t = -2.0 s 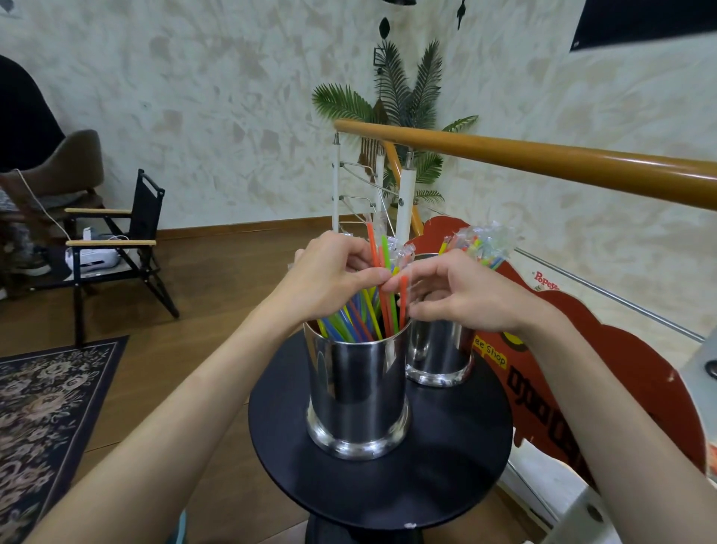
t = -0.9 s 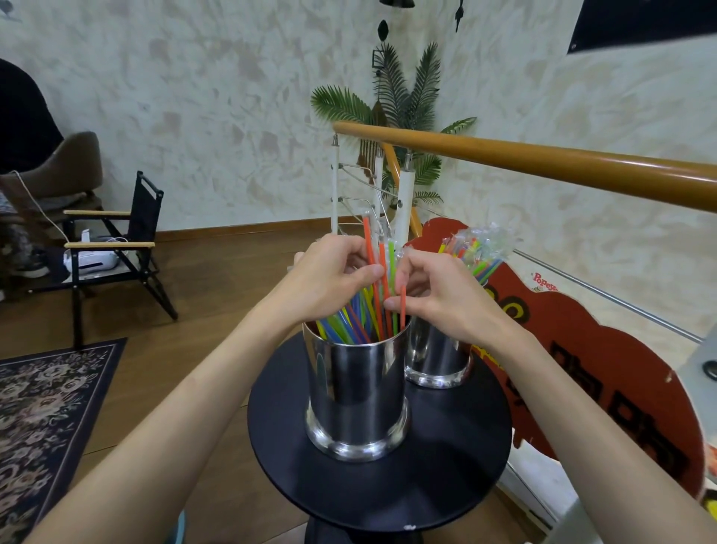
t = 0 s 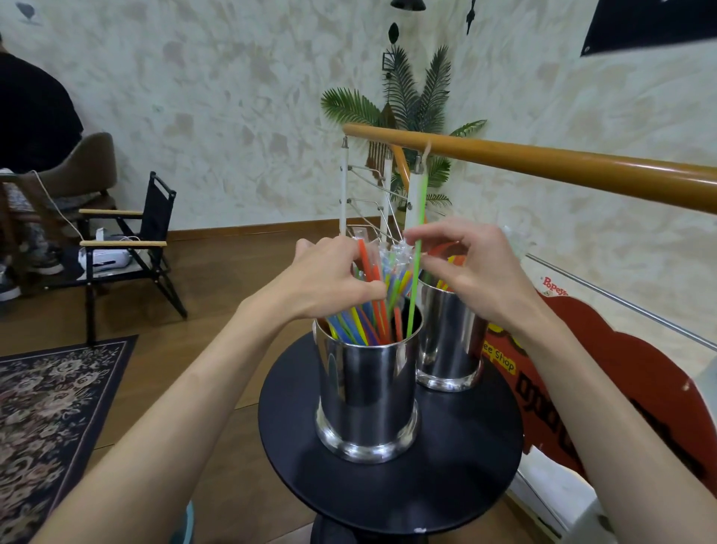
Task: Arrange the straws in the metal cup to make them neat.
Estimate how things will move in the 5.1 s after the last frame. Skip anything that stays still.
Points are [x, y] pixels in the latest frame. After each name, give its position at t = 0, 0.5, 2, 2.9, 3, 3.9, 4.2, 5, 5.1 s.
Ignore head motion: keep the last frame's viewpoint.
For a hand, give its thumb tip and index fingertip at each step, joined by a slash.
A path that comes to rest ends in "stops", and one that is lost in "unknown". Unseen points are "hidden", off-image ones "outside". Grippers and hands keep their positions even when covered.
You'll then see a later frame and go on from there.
bunch of colorful wrapped straws: [367, 310] [369, 312] [385, 308] [393, 293] [394, 293] [385, 316] stops
green wrapped straw: [418, 251] [426, 208] hidden hidden hidden hidden hidden hidden hidden
left hand: [381, 279]/[366, 284] [396, 303]/[380, 300] [376, 305]/[375, 303] [406, 307]/[384, 300] [409, 308]/[382, 303] [419, 289]/[397, 287] [415, 285]/[400, 286] [405, 285]/[388, 292] [405, 287]/[387, 293]
right hand: [422, 257]/[403, 232] [407, 235]/[407, 253] [419, 292]/[431, 304] [399, 294]/[419, 303] [398, 295]/[419, 304] [398, 270]/[413, 285] [396, 273]/[415, 275] [397, 286]/[410, 294] [396, 295]/[410, 297]

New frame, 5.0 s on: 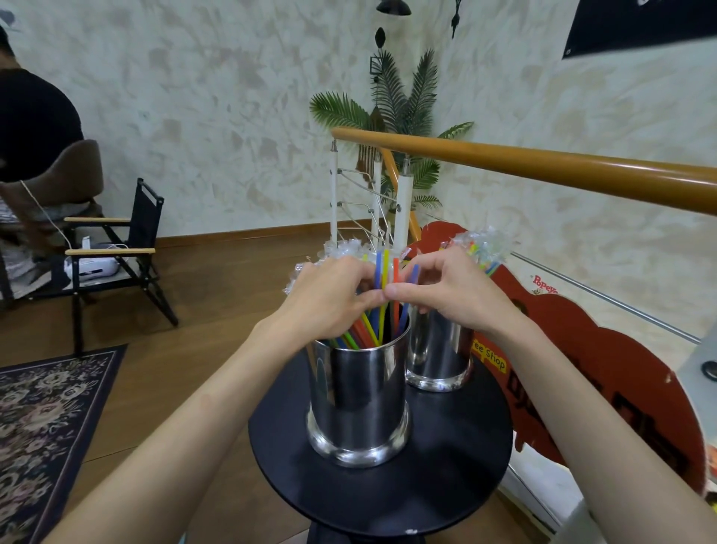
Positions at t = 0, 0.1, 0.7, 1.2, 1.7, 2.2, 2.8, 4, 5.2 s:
bunch of colorful wrapped straws: [373, 316] [372, 317] [369, 320] [369, 322] [366, 323] [353, 316] [353, 317] [351, 307] [358, 307]
blue and green straw pair: hidden hidden [380, 294] [384, 286] [385, 275] [370, 246] [391, 225] hidden hidden
left hand: [391, 287]/[374, 294] [391, 288]/[374, 295] [384, 302]/[370, 301] [391, 295]/[377, 285] [387, 286]/[380, 284] [377, 237]/[367, 253] [369, 261]/[375, 247] [364, 241]/[365, 222] [382, 259]/[359, 266]
right hand: [382, 288]/[396, 296] [382, 297]/[396, 299] [413, 300]/[398, 302] [386, 293]/[398, 294] [386, 261]/[394, 256] [387, 278]/[375, 276] [396, 261]/[377, 238] [346, 316]/[373, 311] [377, 302]/[386, 285]

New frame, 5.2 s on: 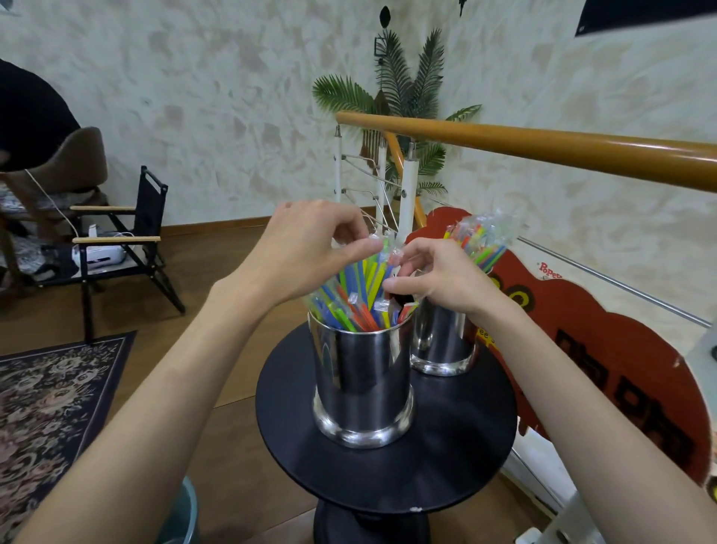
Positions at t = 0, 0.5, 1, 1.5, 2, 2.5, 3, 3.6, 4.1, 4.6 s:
pair of yellow straws: hidden hidden hidden hidden hidden hidden hidden [378, 271] [365, 258] [380, 216]
left hand: [388, 242]/[364, 249] [339, 266]/[365, 258] [384, 287]/[366, 283] [364, 279]/[366, 279] [373, 274]/[367, 275] [363, 273]/[370, 271] [350, 276]/[363, 279] [387, 283]/[366, 275] [381, 246]/[357, 250] [391, 174]/[379, 183]
right hand: [382, 286]/[391, 269] [385, 288]/[400, 280] [384, 289]/[400, 287] [389, 285]/[395, 281] [387, 281]/[409, 267] [379, 280]/[400, 273] [386, 286]/[392, 278] [382, 279]/[387, 267] [413, 208]/[389, 276] [384, 253]/[374, 254]

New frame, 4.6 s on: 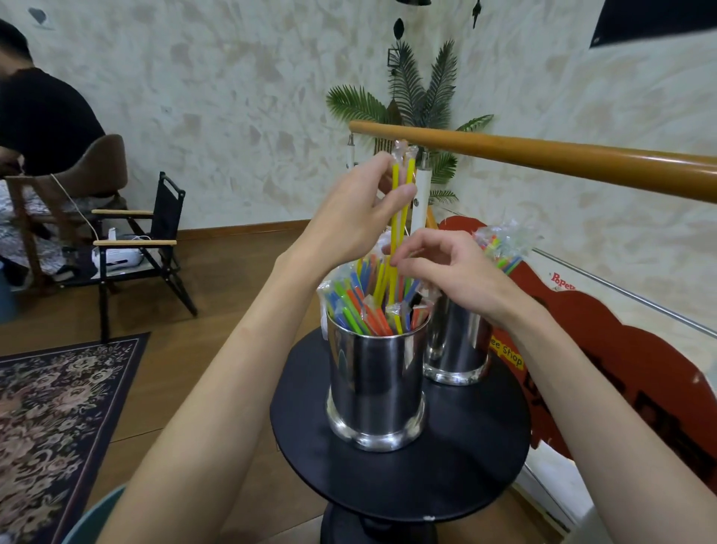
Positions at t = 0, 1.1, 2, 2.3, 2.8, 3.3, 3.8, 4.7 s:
bunch of colorful wrapped straws: [374, 299] [377, 300] [377, 299] [387, 298] [389, 302] [381, 302] stops
pair of yellow straws: [398, 227] [432, 182] hidden hidden hidden hidden hidden hidden
left hand: [410, 186]/[398, 194] [365, 249]/[377, 253] [381, 261]/[384, 263] [386, 291]/[384, 287] [409, 285]/[387, 269] [398, 280]/[391, 264] [396, 280]/[388, 272] [397, 281]/[390, 279]
right hand: [401, 262]/[392, 263] [407, 186]/[409, 193] [384, 244]/[389, 266] [420, 266]/[424, 260] [421, 279]/[416, 283] [392, 292]/[405, 291] [388, 292]/[401, 295] [385, 301]/[402, 299]

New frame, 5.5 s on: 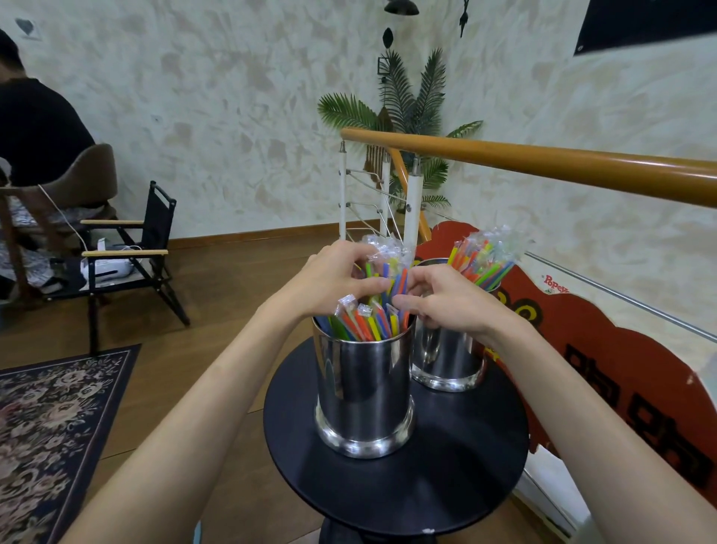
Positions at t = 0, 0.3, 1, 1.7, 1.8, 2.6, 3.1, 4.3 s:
small bunch of blue and orange straws: [397, 286] [396, 286] [393, 281] [403, 234] [399, 228] [379, 236] [387, 218] [397, 235]
left hand: [397, 280]/[383, 282] [391, 281]/[387, 282] [387, 275]/[380, 258] [411, 294]/[382, 292] [410, 286]/[380, 288] [387, 251]/[370, 279] [381, 243]/[364, 273] [353, 257]/[365, 236]
right hand: [391, 298]/[394, 301] [390, 296]/[396, 301] [380, 297]/[390, 299] [392, 219]/[395, 231] [389, 213]/[389, 224] [406, 252]/[367, 237] [395, 247]/[373, 219] [374, 259]/[384, 271]

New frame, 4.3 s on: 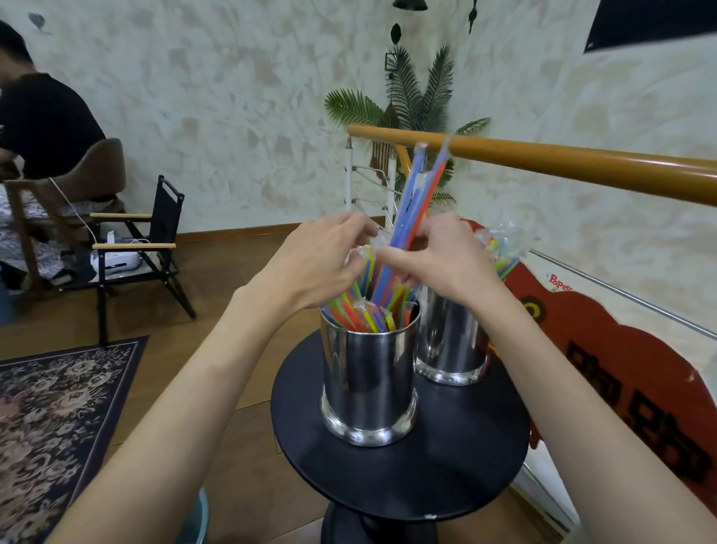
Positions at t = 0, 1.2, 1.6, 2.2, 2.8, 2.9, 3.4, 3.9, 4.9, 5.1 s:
bunch of colorful wrapped straws: [371, 299] [374, 301] [381, 289] [382, 285] [387, 282] [388, 283] [383, 285] [396, 282] [381, 290] [379, 288]
small bunch of blue and orange straws: [404, 230] [376, 266] hidden hidden hidden hidden hidden hidden hidden hidden
left hand: [361, 252]/[373, 231] [388, 272]/[374, 274] [387, 298]/[380, 260] [381, 277]/[385, 266] [429, 330]/[385, 231] [428, 327]/[386, 231] [391, 293]/[375, 229] [413, 310]/[387, 297] [389, 242]/[380, 230] [389, 246]/[374, 230]
right hand: [381, 254]/[391, 265] [382, 286]/[379, 275] [413, 295]/[404, 247] [433, 281]/[416, 239] [415, 309]/[418, 287] [415, 312]/[419, 291] [411, 310]/[417, 306] [416, 292]/[425, 293] [399, 276]/[417, 269] [398, 278]/[415, 269]

